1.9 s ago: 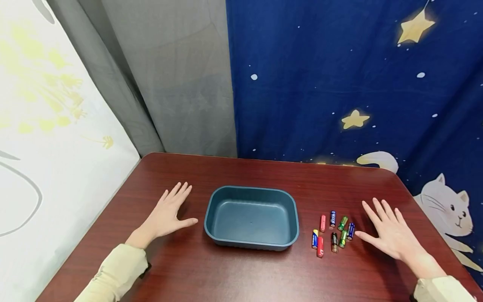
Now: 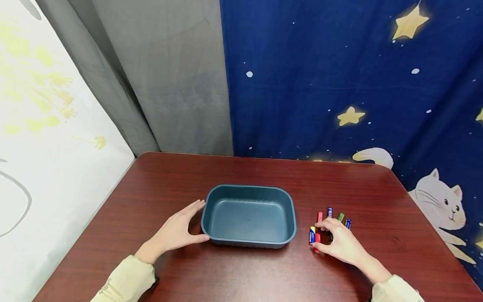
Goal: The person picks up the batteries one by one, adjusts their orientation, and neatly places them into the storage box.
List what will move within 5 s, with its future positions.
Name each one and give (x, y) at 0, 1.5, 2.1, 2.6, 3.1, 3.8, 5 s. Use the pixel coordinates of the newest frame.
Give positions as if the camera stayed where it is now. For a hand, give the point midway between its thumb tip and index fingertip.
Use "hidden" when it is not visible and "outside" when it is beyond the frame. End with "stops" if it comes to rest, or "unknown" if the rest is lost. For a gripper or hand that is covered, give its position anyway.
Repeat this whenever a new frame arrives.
blue and yellow battery: (312, 236) (317, 222) (291, 206) (261, 203) (235, 202) (217, 207) (217, 214)
right hand: (310, 237) (313, 225) (286, 208) (257, 205) (230, 205) (212, 209) (211, 216)

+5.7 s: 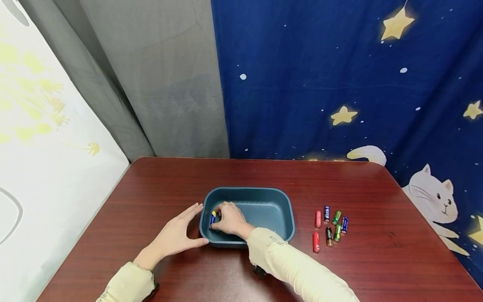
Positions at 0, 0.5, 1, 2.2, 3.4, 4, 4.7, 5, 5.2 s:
red battery: (315, 242) (315, 242) (315, 242) (315, 242) (316, 242) (315, 240) (307, 213) (293, 204) (282, 201)
right hand: (207, 220) (207, 218) (211, 213) (300, 206) (312, 244) (311, 241) (303, 216) (289, 207) (277, 204)

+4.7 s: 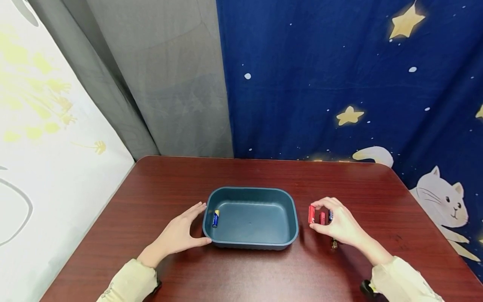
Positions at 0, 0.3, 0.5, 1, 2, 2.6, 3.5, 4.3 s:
red battery: (311, 215) (297, 205) (286, 202) (260, 200) (229, 210) (222, 216) stops
right hand: (307, 218) (293, 208) (281, 205) (256, 202) (223, 211) (217, 219) (215, 220) (216, 211)

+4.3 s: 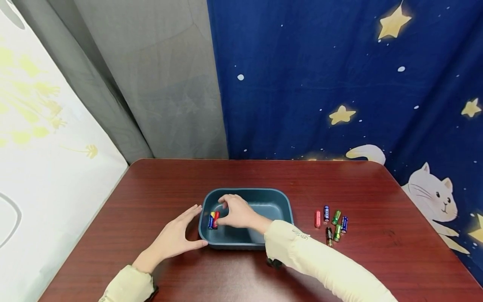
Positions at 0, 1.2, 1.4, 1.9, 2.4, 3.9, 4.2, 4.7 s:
pinkish-red battery: (317, 219) (317, 219) (317, 219) (317, 219) (318, 219) (306, 206) (295, 201) (266, 199)
right hand: (212, 213) (292, 198) (306, 204) (317, 216) (315, 220) (301, 209) (290, 203) (261, 202)

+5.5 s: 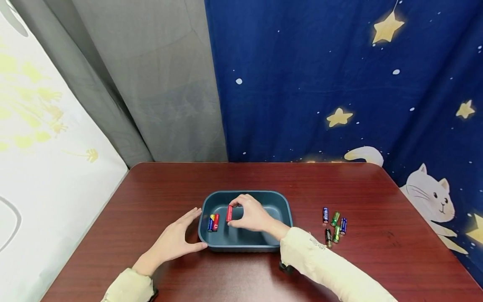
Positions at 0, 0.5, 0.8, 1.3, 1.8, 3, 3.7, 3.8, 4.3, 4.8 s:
pinkish-red battery: (229, 213) (222, 218) (222, 219) stops
right hand: (224, 216) (217, 220) (217, 222) (214, 224) (216, 220) (286, 198) (323, 235) (324, 238) (326, 240) (321, 233)

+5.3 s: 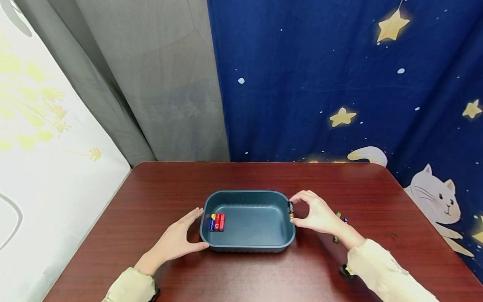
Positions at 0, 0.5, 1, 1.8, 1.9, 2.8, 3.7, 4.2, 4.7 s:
black and gold battery: (291, 211) (256, 208) (237, 213) (230, 219) (229, 220) stops
right hand: (286, 213) (252, 210) (232, 215) (225, 222) (224, 222) (222, 223) (230, 214) (264, 205) (306, 205)

